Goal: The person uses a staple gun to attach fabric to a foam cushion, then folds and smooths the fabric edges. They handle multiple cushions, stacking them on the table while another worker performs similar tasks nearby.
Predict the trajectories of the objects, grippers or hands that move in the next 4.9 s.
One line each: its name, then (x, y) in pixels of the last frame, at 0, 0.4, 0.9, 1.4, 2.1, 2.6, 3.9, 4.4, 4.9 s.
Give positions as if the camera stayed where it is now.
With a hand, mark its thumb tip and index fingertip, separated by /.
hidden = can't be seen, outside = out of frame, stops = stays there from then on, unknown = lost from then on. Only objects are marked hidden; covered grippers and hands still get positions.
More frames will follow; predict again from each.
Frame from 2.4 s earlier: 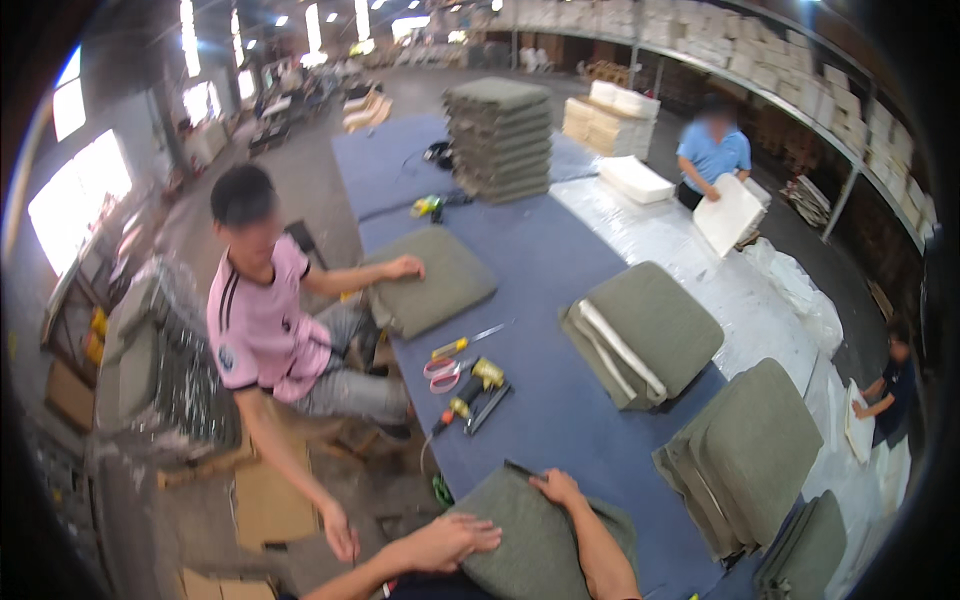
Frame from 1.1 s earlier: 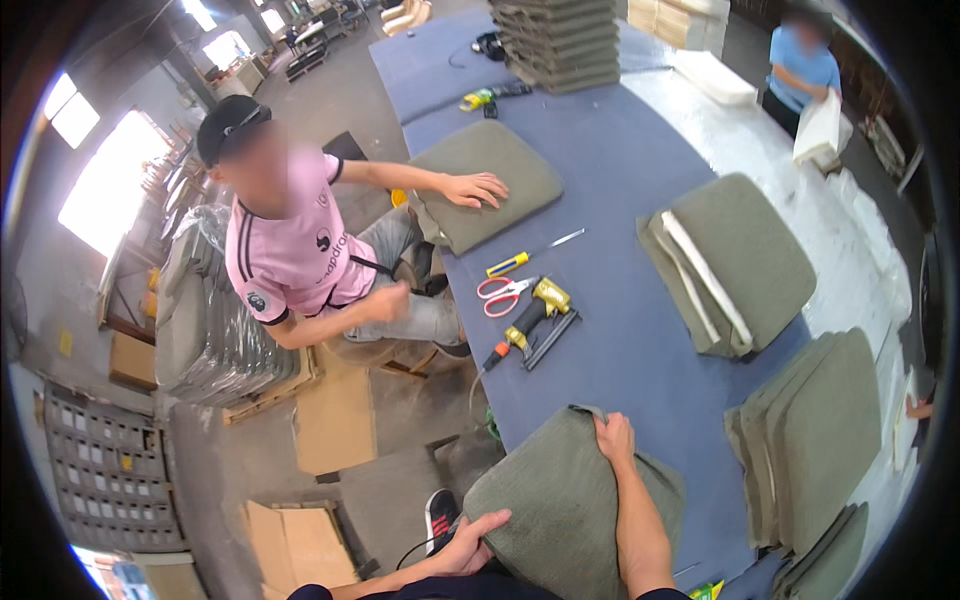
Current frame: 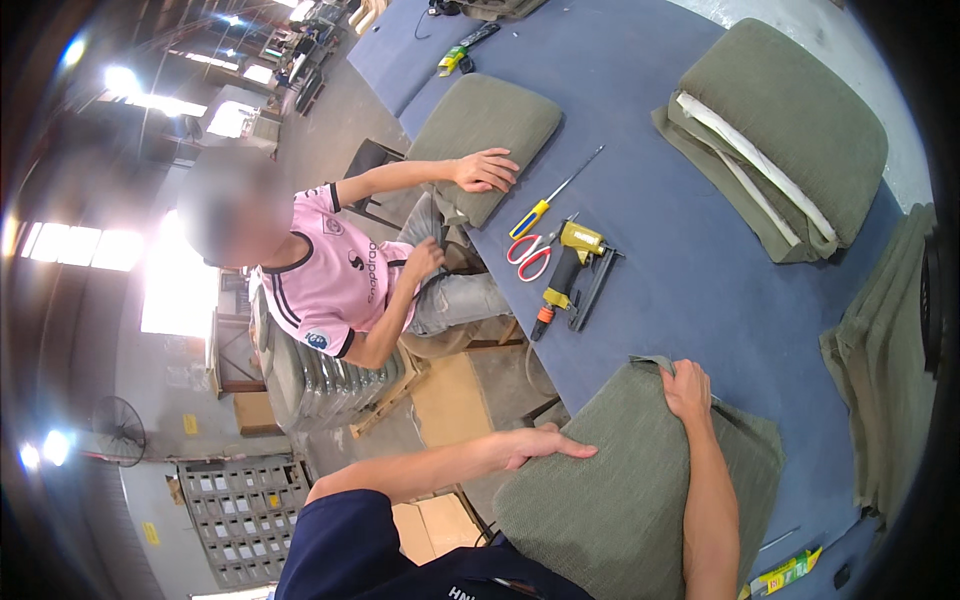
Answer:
olive-green fabric-covered cushion: (633, 487) (635, 483) (642, 469) (643, 471) (799, 523) (655, 597) (711, 465) (682, 476) (674, 472)
left hand: (595, 450)/(584, 446) (634, 408)/(618, 414) (495, 502)/(550, 503) (576, 553)/(600, 510) outside/(803, 500) outside/(726, 594) (702, 550)/(758, 462) (821, 532)/(869, 482) (731, 476)/(756, 424)
right hand: (662, 370)/(676, 381) (666, 367)/(680, 378) (667, 361)/(680, 371) (666, 358)/(685, 350) (815, 529)/(823, 460) unknown

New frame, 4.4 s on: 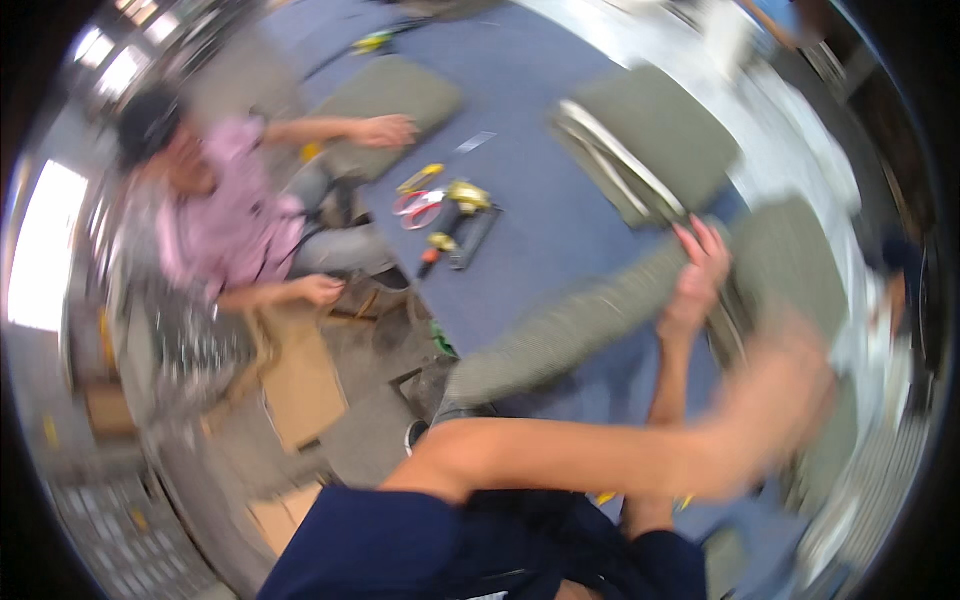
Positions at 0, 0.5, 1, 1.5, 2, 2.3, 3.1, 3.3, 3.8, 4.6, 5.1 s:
olive-green fabric-covered cushion: (585, 327) (581, 312) (595, 340) (583, 287) (575, 271) (570, 306) (572, 261) (561, 246) (565, 262) (573, 337) (566, 284)
left hand: (721, 342)/(739, 289) (626, 307)/(632, 254) (681, 286)/(675, 256) (645, 178)/(635, 182) (627, 220)/(646, 164) (678, 248)/(688, 207) (569, 217)/(565, 174) (543, 214)/(560, 159) (549, 226)/(572, 156) (582, 292)/(591, 283) (528, 296)/(533, 234)
right hand: (679, 264)/(674, 240) (683, 439)/(688, 430) (711, 244)/(722, 212) (656, 201)/(679, 172) (609, 282)/(636, 267) (632, 313)/(654, 298) (556, 238)/(594, 207) (528, 246)/(566, 212) (554, 300)/(587, 282) (617, 341)/(658, 301) (570, 314)/(599, 287)

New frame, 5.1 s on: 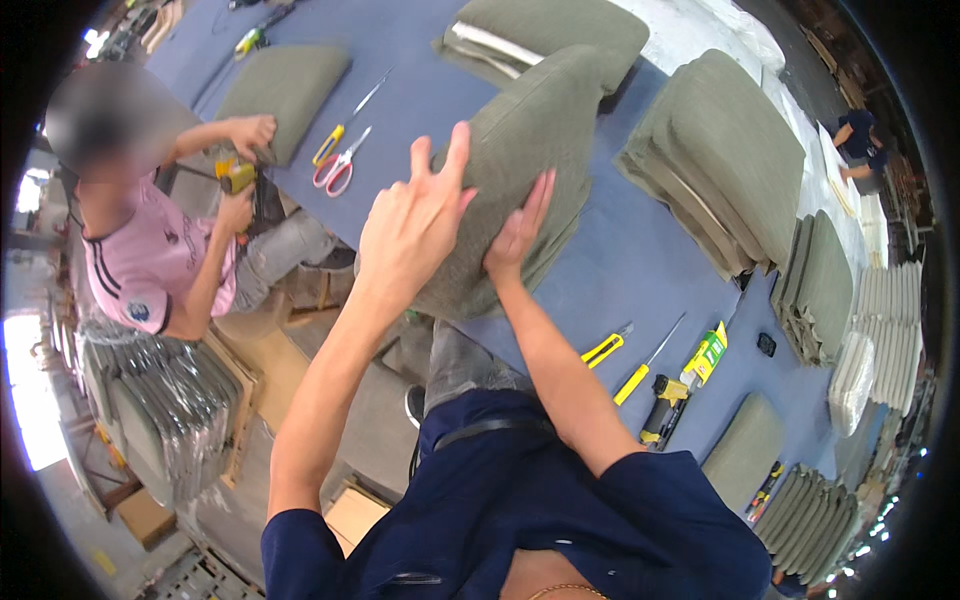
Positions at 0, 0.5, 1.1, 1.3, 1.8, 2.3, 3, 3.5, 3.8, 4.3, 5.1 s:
olive-green fabric-covered cushion: (510, 180) (505, 187) (448, 182) (501, 151) (514, 135) (493, 177) (550, 262) stops
left hand: (470, 196)/(459, 128) (457, 229)/(431, 163) (463, 296)/(424, 246) (474, 229)/(483, 213) (388, 160)/(371, 139) (356, 57)/(379, 74) (543, 272)/(514, 251) (569, 300)/(558, 263) stops
right hand: (524, 215)/(547, 182) (563, 244)/(573, 222) (460, 334)/(496, 255) (490, 281)/(551, 219) (604, 220)/(613, 155) (588, 281)/(606, 229) (689, 251)/(684, 237) (670, 272)/(668, 248) stops

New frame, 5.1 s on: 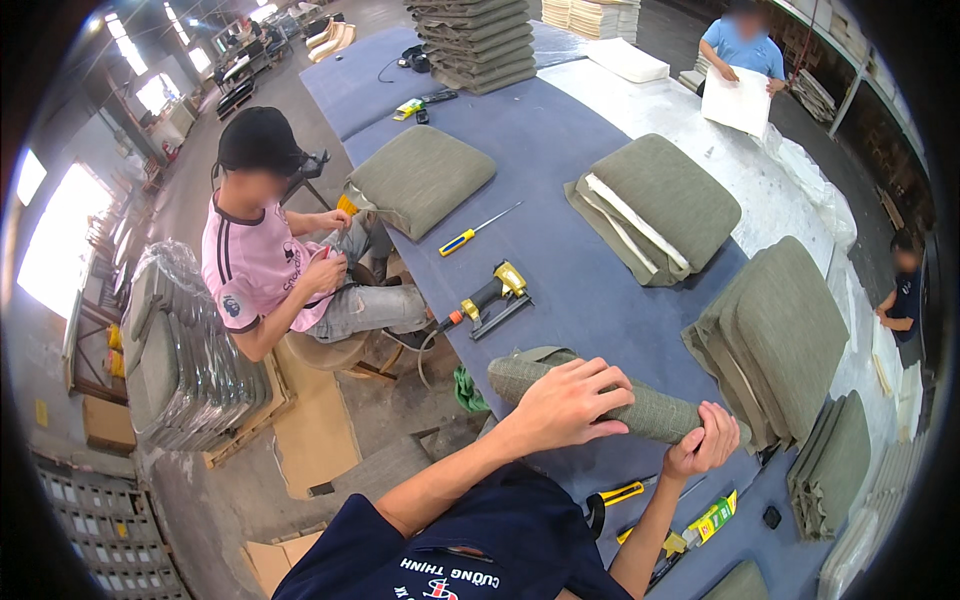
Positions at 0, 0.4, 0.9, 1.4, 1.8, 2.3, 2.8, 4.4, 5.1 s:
olive-green fabric-covered cushion: (615, 400) (617, 402) (618, 401) (613, 401) (610, 401) (606, 402) (609, 404) (634, 408) (626, 339)
right hand: (701, 426)/(703, 408) (701, 429)/(703, 410) (700, 431)/(702, 413) (700, 432)/(702, 414) (701, 431)/(702, 411) (699, 436)/(701, 416) (697, 443)/(699, 424) (696, 424)/(702, 410) (662, 280)/(661, 283)

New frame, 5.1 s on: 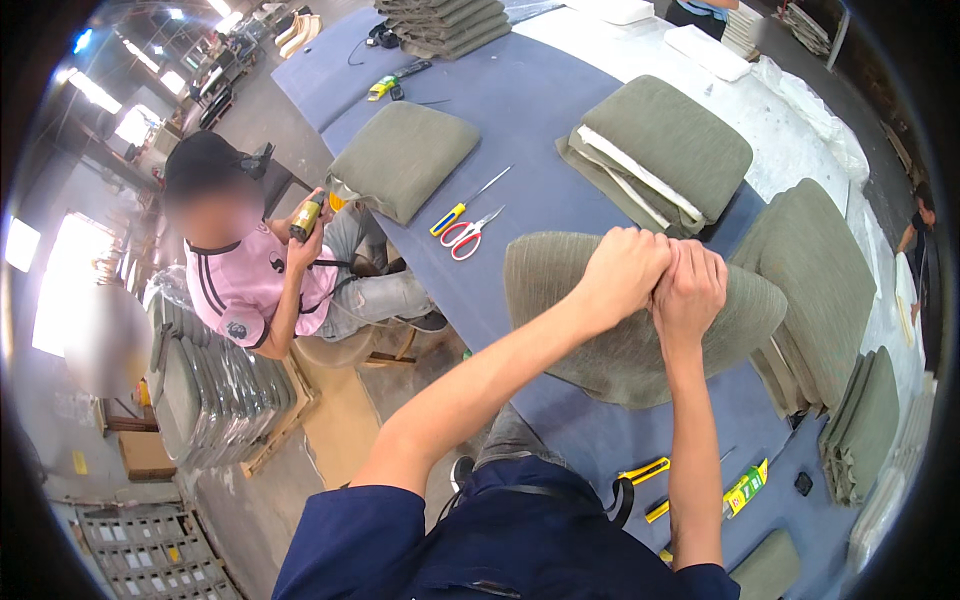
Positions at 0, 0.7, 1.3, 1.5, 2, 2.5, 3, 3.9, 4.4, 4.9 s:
olive-green fabric-covered cushion: (638, 318) (586, 399) (563, 400) (569, 396) (570, 389) (573, 400) (590, 406) (596, 449) (592, 449) (579, 436)
yellow and black pneumatic staple gun: hidden hidden hidden hidden hidden hidden hidden (691, 531) (699, 534) (660, 436)
left hand: (650, 282)/(648, 258) (599, 442)/(610, 429) (563, 487)/(591, 464) (556, 487)/(586, 463) (563, 480)/(592, 454) (577, 485)/(620, 465) (564, 490)/(610, 466) (583, 465)/(607, 429) (613, 416)/(628, 392) (618, 370)/(630, 358)
right hand: (674, 247)/(674, 250) (637, 418)/(648, 415) (617, 353)/(621, 338) (620, 344)/(628, 341) (608, 344)/(620, 354) (610, 335)/(619, 354) (621, 348)/(632, 336) (675, 537)/(701, 531) (689, 533)/(704, 527) (659, 423)/(657, 426)

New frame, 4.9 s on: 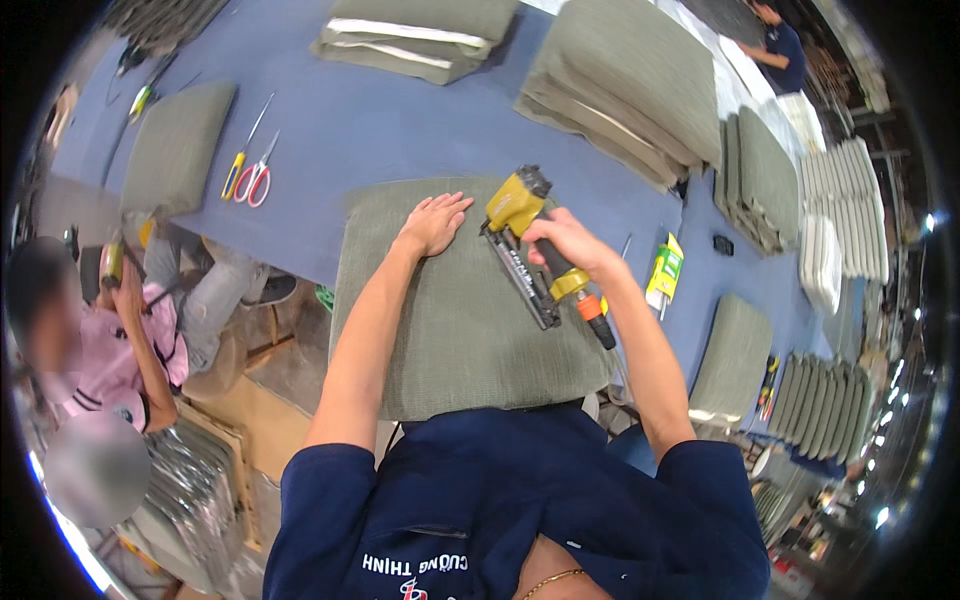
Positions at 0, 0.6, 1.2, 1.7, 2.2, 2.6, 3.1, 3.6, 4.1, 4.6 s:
olive-green fabric-covered cushion: (465, 300) (462, 300) (480, 290) (525, 174) (503, 139) (477, 143) (444, 142) (473, 142) (505, 273) (522, 269)
yellow and black pneumatic staple gun: (540, 247) (569, 262) (619, 305) (631, 308) stops
left hand: (462, 215)/(469, 199) (391, 230)/(390, 213) (375, 396)/(372, 342) (539, 182)/(540, 113) (569, 97)/(528, 68) (589, 104)/(553, 85) (570, 113)/(566, 72) (570, 127)/(535, 97) (554, 361)/(577, 301) (549, 353)/(558, 304)
right hand: (529, 234)/(530, 239) (562, 256)/(570, 267) (603, 327)/(628, 308) (601, 196)/(645, 138) (576, 100)/(609, 85) (605, 83)/(606, 100) (598, 74)/(595, 65) (606, 79)/(599, 85) (612, 339)/(594, 323) (552, 349)/(559, 318)

